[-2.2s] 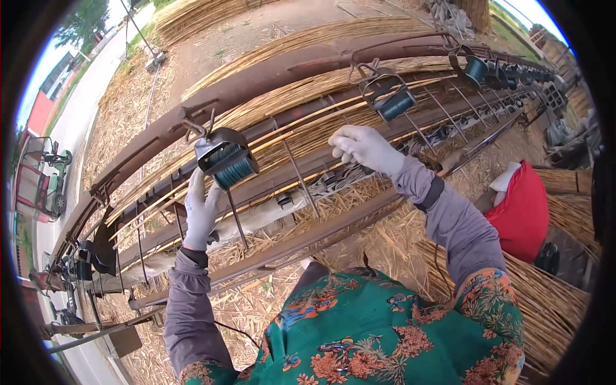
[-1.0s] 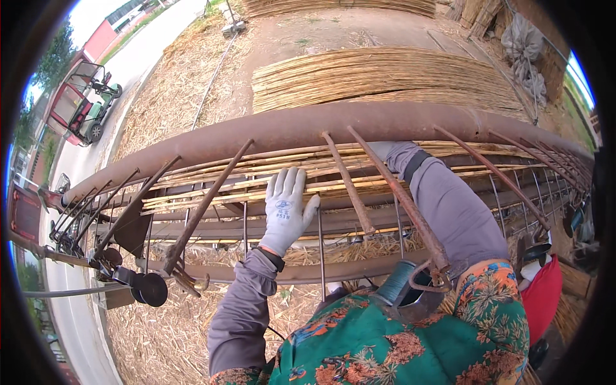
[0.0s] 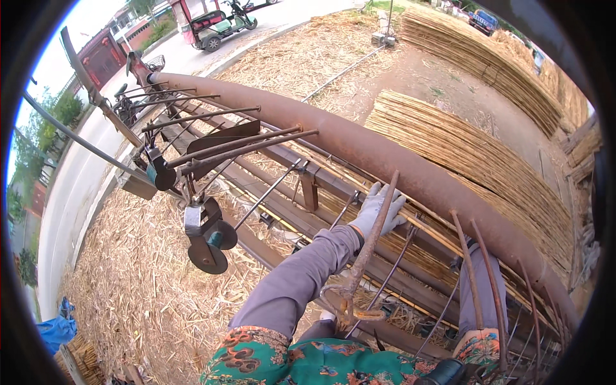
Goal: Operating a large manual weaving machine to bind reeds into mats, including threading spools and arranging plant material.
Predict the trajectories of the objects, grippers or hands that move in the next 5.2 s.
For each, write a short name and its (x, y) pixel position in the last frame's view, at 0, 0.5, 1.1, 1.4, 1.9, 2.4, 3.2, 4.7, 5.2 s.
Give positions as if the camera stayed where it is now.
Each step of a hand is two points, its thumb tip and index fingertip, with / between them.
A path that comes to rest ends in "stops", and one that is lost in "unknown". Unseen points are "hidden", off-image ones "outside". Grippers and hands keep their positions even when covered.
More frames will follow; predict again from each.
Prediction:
small bunch of reeds: (414, 217) (429, 223) (509, 284) (509, 284) hidden hidden hidden hidden hidden
left hand: (402, 218)/(403, 199) (399, 219)/(402, 197) (349, 318)/(351, 314) (410, 316)/(400, 305) (415, 287)/(408, 284) (400, 299)/(392, 297) unknown
right hand: (454, 247)/(457, 236) (463, 277)/(464, 266) outside outside outside outside unknown

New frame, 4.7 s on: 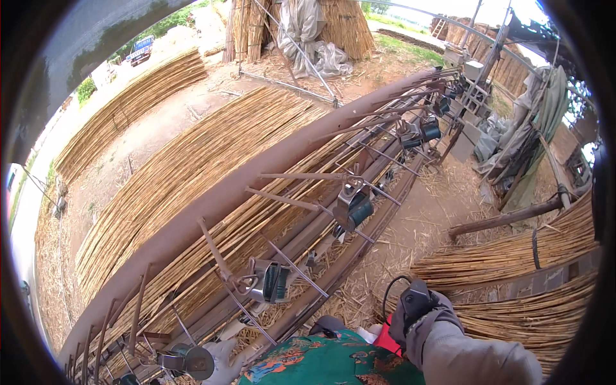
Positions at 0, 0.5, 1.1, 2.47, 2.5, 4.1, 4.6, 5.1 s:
left hand: (244, 358)/(235, 339) (229, 351)/(222, 343) (224, 342)/(218, 333) (180, 322)/(161, 304) (180, 319)/(160, 301) (159, 298)/(156, 297) (154, 299)/(153, 297) (165, 297)/(145, 294)

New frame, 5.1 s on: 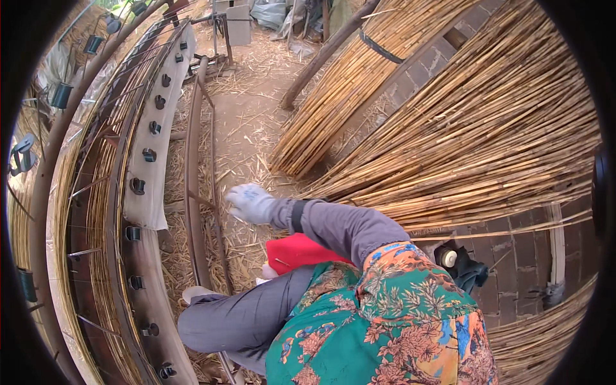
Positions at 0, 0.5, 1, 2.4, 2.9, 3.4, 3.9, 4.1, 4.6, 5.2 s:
few long reed stalks: hidden hidden hidden outside (239, 382) (238, 355) (187, 264) (174, 236) (163, 162) (129, 147)
left hand: outside outside outside outside (214, 384)/(209, 361) outside (248, 380)/(234, 374) (240, 374)/(229, 369) (248, 378)/(238, 371) (164, 345)/(150, 334)
right hand: (231, 212)/(231, 203) (392, 167)/(394, 166) (398, 153)/(398, 151) (173, 299)/(165, 316) (203, 296)/(201, 312) (199, 226)/(197, 242) (171, 245)/(172, 257) (164, 253)/(166, 262) (154, 148)/(152, 156) (124, 140)/(124, 150)

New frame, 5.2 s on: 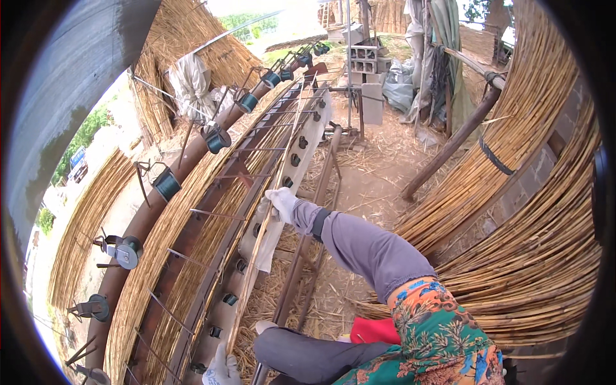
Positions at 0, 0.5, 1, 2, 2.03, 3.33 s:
few long reed stalks: (271, 204) (216, 193) hidden hidden hidden hidden
left hand: (231, 359)/(223, 345) (145, 332)/(130, 321) (304, 318)/(301, 313) (309, 317)/(305, 316) stops
right hand: (265, 193)/(262, 200) (269, 244)/(269, 253) (474, 311)/(471, 312) (559, 281)/(560, 277) (557, 283)/(556, 283) unknown

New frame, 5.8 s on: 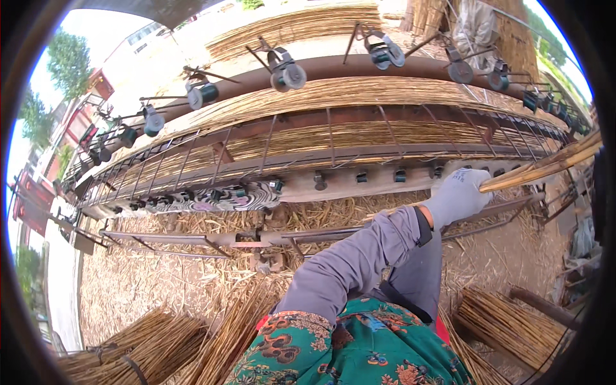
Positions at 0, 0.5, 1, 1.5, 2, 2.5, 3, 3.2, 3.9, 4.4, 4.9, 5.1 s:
few long reed stalks: (529, 173) (350, 181) (194, 187) (217, 168) (283, 124) hidden hidden hidden hidden hidden hidden hidden
left hand: (488, 196)/(482, 191) (296, 200)/(292, 174) (154, 194)/(151, 188) (246, 171)/(242, 163) (257, 130)/(251, 114) (307, 234)/(311, 227) (327, 240)/(329, 231) (326, 243)/(328, 234) (336, 244)/(342, 240) (435, 214)/(436, 216) (506, 192)/(506, 197) (531, 197)/(532, 203)

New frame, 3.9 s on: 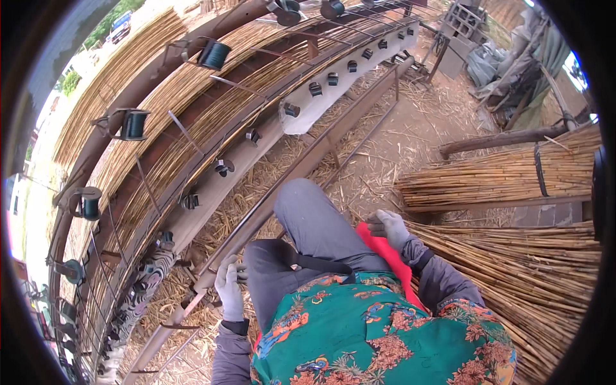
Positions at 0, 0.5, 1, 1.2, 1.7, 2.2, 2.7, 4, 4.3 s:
green twine spool in metal holder: hidden hidden hidden hidden outside outside outside (453, 18) (462, 20)
left hand: (231, 265)/(234, 256) (288, 169)/(295, 167) (354, 88)/(360, 91) (390, 72)/(395, 76) (420, 44)/(423, 47) (428, 15)/(428, 18) (399, 7)/(403, 12) (446, 21)/(448, 23) (458, 22)/(458, 24)
right hand: (380, 211)/(371, 217) (375, 220)/(367, 226) (405, 137)/(395, 142) (419, 122)/(407, 125) (467, 146)/(463, 149) (476, 129)/(472, 131) (449, 4)/(449, 4) (452, 22)/(447, 22) (460, 26)/(456, 27)

